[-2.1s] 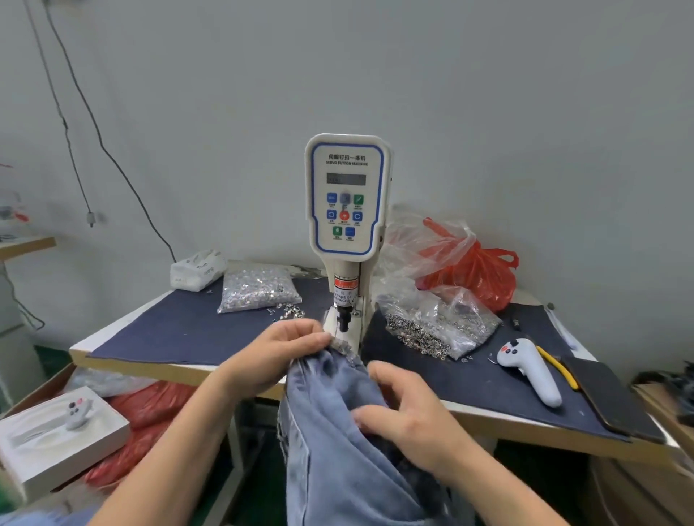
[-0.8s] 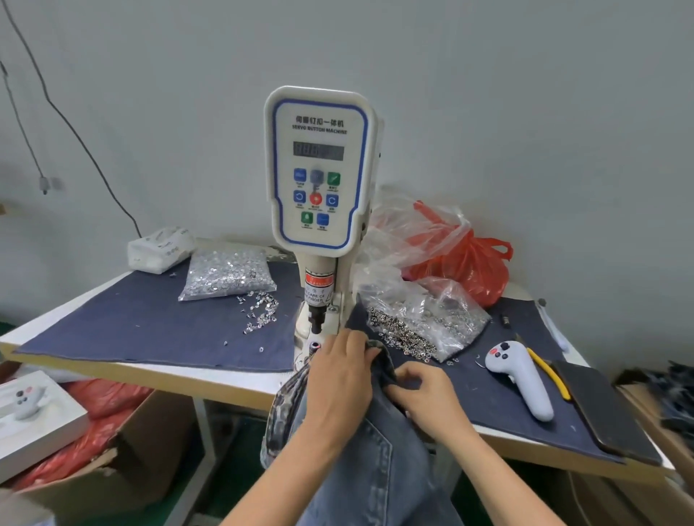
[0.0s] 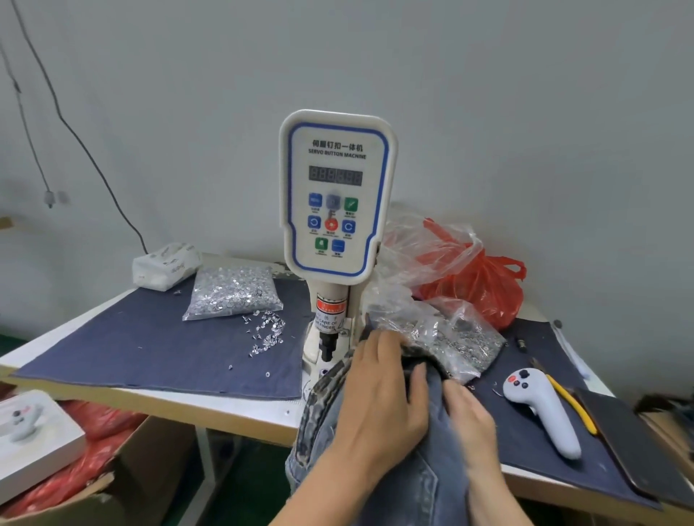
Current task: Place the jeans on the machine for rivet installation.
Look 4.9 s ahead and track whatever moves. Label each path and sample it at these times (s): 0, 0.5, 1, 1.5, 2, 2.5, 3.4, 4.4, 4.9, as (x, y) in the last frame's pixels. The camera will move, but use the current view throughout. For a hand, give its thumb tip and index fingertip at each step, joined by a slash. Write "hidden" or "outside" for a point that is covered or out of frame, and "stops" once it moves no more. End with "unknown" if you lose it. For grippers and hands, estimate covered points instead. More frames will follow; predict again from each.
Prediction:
blue denim jeans: (407, 466) (402, 478) (342, 461) (335, 461) (329, 465) stops
small metal rivet: hidden hidden hidden hidden hidden hidden hidden (364, 347) (339, 363)
left hand: (422, 364)/(411, 349) (391, 381)/(377, 370) (311, 373)/(315, 395) (303, 390)/(299, 408) (309, 392)/(302, 403) (309, 392)/(301, 403) (306, 392)/(299, 408) stops
right hand: (440, 382)/(439, 396) (419, 392)/(421, 400) (350, 382)/(358, 396) (339, 393)/(347, 409) (384, 379)/(385, 389) (410, 352)/(413, 366) (414, 359)/(408, 360) (372, 352)/(362, 352) (340, 375)/(337, 367)

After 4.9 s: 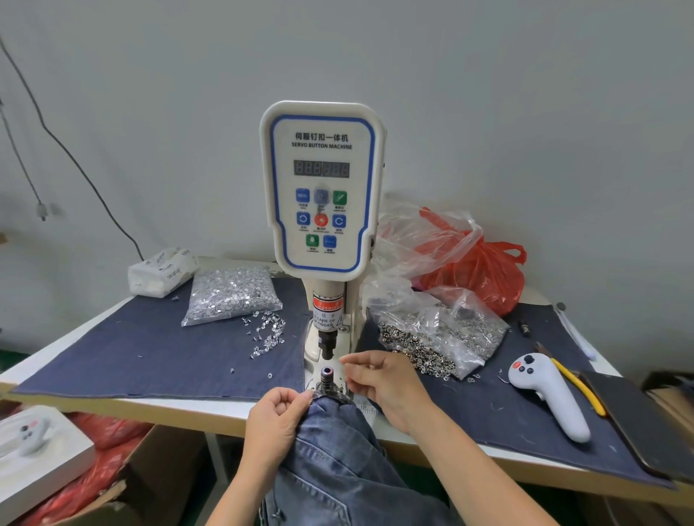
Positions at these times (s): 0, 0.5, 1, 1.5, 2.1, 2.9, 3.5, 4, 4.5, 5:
blue denim jeans: (334, 469) (333, 469) (332, 469) (332, 470) (331, 470) (332, 470) (332, 469) (360, 467) (370, 444) (373, 443)
small metal rivet: (339, 360) (326, 363) (325, 362) (325, 361) (325, 362) (327, 360) hidden hidden hidden hidden
left hand: (310, 391)/(303, 408) (310, 392)/(303, 407) (310, 390)/(303, 408) (310, 390)/(304, 407) (310, 391)/(303, 407) (310, 391)/(303, 407) (310, 391)/(303, 408) (363, 372)/(355, 380) (234, 364)/(241, 364) (274, 369)/(255, 374)
right hand: (342, 373)/(338, 365) (323, 368)/(334, 355) (320, 365)/(335, 350) (321, 366)/(334, 351) (322, 369)/(335, 353) (340, 366)/(343, 345) (347, 365)/(352, 348) (358, 388)/(347, 393) (376, 391)/(381, 399) (376, 391)/(380, 398)

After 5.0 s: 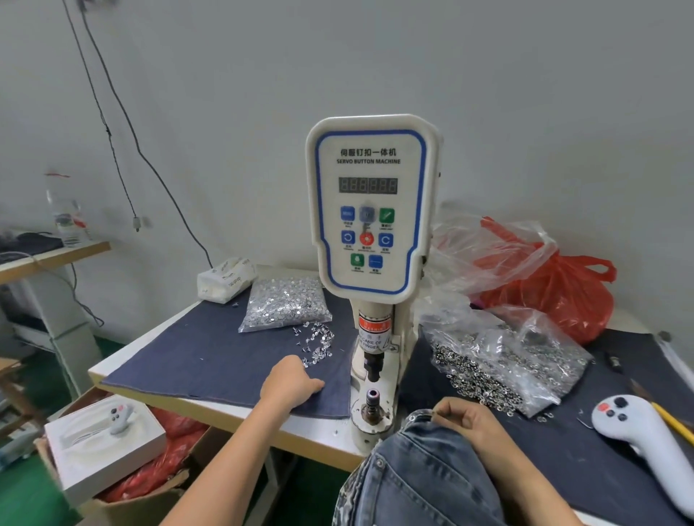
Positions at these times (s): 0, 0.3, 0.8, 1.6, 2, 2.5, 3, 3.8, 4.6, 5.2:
blue denim jeans: (421, 480) (420, 491) (420, 489) (421, 489) (421, 482) (421, 486) (421, 492) (423, 506) (427, 524) (427, 520)
small silver washer: hidden hidden hidden hidden hidden hidden (321, 360) (353, 374) (366, 385) (375, 388)
left hand: (321, 383)/(301, 387) (301, 381)/(297, 390) (317, 381)/(322, 386) (313, 388)/(317, 389) (282, 359)/(293, 357) (298, 359)/(301, 363) (318, 358)/(319, 367) (349, 377)/(352, 375) (364, 387)/(366, 392) (378, 381)/(370, 393)

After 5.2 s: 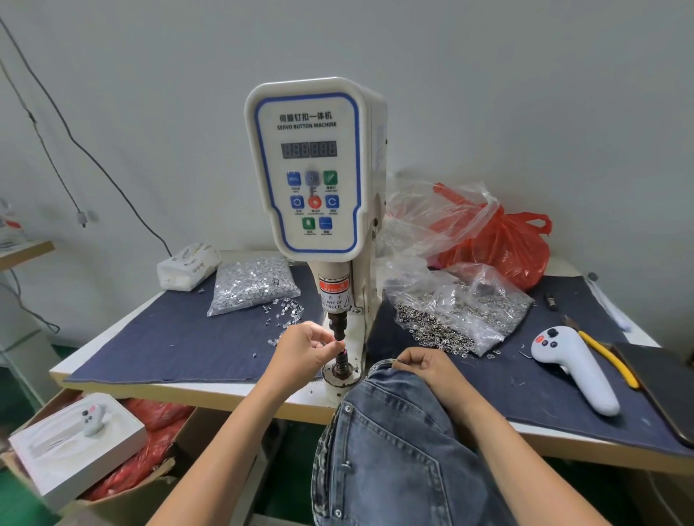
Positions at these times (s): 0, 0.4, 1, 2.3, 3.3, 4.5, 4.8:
blue denim jeans: (396, 450) (395, 449) (396, 450) (362, 457) (358, 454) (353, 424) (356, 427)
left hand: (345, 340)/(338, 351) (344, 344)/(340, 350) (324, 333)/(328, 351) (342, 370)/(324, 382) (356, 405)/(334, 415) (332, 355)/(339, 367) (333, 357)/(338, 368)
right hand: (385, 364)/(389, 374) (386, 365)/(392, 374) (386, 365)/(390, 373) (366, 380)/(352, 388) (353, 359)/(359, 374) (358, 347)/(354, 358) (357, 349)/(357, 356)

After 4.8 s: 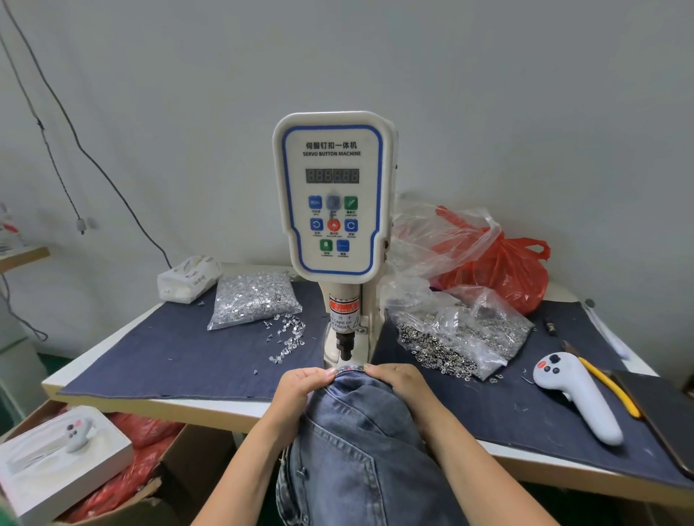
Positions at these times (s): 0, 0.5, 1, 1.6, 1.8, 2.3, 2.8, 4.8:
blue denim jeans: (360, 451) (357, 451) (356, 451) (355, 450) (355, 451) (355, 451) (355, 450) (360, 519)
left hand: (338, 377)/(344, 389) (334, 373)/(341, 390) (335, 372)/(341, 391) (336, 372)/(345, 388) (336, 372)/(343, 388) (337, 372)/(344, 390) (336, 372)/(342, 389) (341, 389)/(324, 407)
right hand: (362, 369)/(362, 377) (357, 370)/(356, 378) (360, 370)/(356, 381) (360, 368)/(358, 383) (361, 369)/(359, 384) (361, 370)/(362, 382) (359, 369)/(358, 377) (351, 454)/(352, 442)

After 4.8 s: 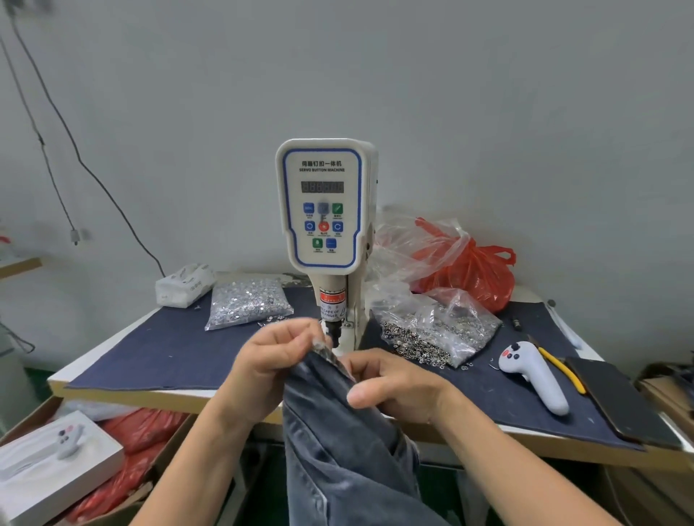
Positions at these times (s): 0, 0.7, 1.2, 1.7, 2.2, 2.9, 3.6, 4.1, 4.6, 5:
blue denim jeans: (345, 445) outside outside outside outside outside (363, 516) stops
small metal rivet: hidden hidden hidden hidden hidden hidden hidden (356, 345) (338, 350) (333, 350)

